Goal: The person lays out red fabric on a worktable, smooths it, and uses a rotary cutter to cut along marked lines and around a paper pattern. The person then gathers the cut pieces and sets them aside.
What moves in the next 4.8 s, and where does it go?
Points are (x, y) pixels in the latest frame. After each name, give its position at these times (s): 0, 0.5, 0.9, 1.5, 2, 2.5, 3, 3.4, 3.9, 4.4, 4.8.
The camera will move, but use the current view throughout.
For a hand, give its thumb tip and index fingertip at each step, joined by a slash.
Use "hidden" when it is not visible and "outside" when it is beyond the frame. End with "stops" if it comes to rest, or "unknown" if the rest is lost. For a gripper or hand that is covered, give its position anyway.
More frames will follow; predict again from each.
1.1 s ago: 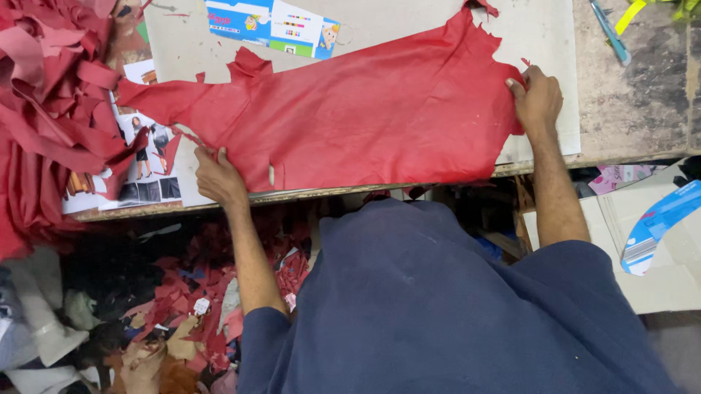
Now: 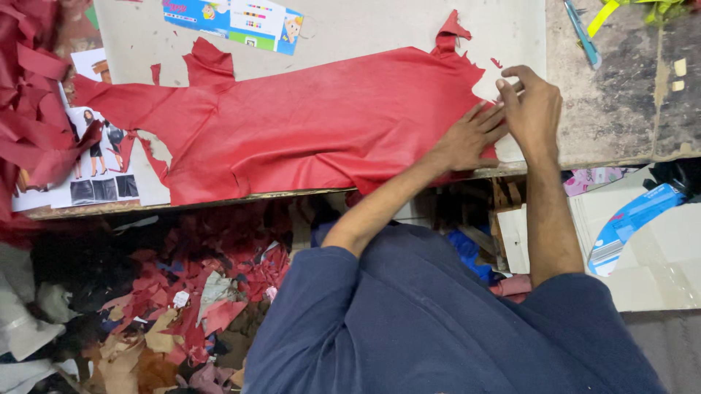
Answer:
blue utility knife: (583, 35) (583, 35) (583, 35) (619, 15) (438, 38) (355, 56) (349, 62) (509, 37) outside (466, 62) (494, 102)
left hand: (499, 168)/(512, 122) (359, 104)/(335, 61) (387, 100)/(353, 61) (438, 109)/(447, 69) (447, 128)/(450, 77) (262, 106)/(240, 75) (262, 108)/(239, 77) (259, 109)/(234, 77) (280, 104)/(243, 73) (462, 30)/outside (451, 80)/(462, 32)
right hand: (497, 81)/(505, 71) (464, 28)/(469, 13) (526, 23)/outside (611, 27)/(617, 13) (452, 38)/(446, 34) (343, 60)/(332, 58) (328, 73)/(319, 65) (497, 40)/(500, 40) (529, 12)/outside (465, 72)/(469, 55) (492, 114)/(486, 103)

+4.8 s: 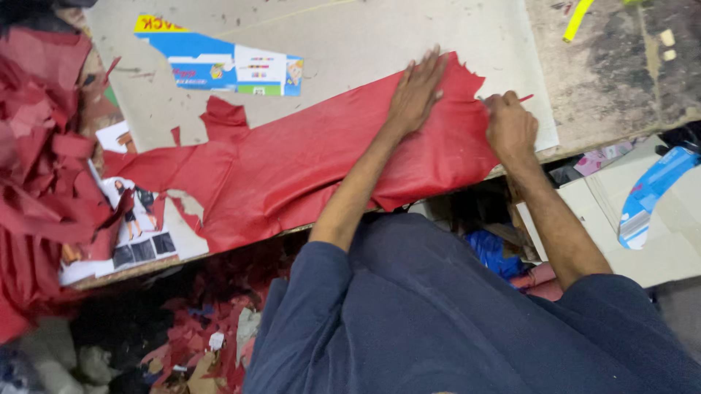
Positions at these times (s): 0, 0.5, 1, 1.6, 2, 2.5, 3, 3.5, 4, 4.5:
blue utility knife: (493, 103) (369, 137) (354, 138) (350, 142) (491, 91) (410, 134) (315, 120) (342, 171) (445, 67) outside
rectangular red leather strip: hidden hidden hidden hidden (381, 101) (381, 101) (381, 101) (381, 101) (381, 80) outside
left hand: (448, 90)/(450, 46) (342, 163)/(304, 129) (342, 164)/(300, 127) (340, 169)/(296, 131) (336, 169)/(292, 130) (285, 126)/(272, 108) (298, 114)/(284, 108) (324, 119)/(312, 114) (331, 81)/(324, 77) (296, 64)/(281, 45)
right hand: (493, 114)/(485, 105) (352, 145)/(344, 143) (340, 150)/(333, 145) (337, 158)/(330, 152) (476, 99)/(468, 95) (413, 136)/(408, 125) (317, 123)/(315, 113) (339, 175)/(336, 161) (434, 84)/(434, 65) (522, 1)/outside

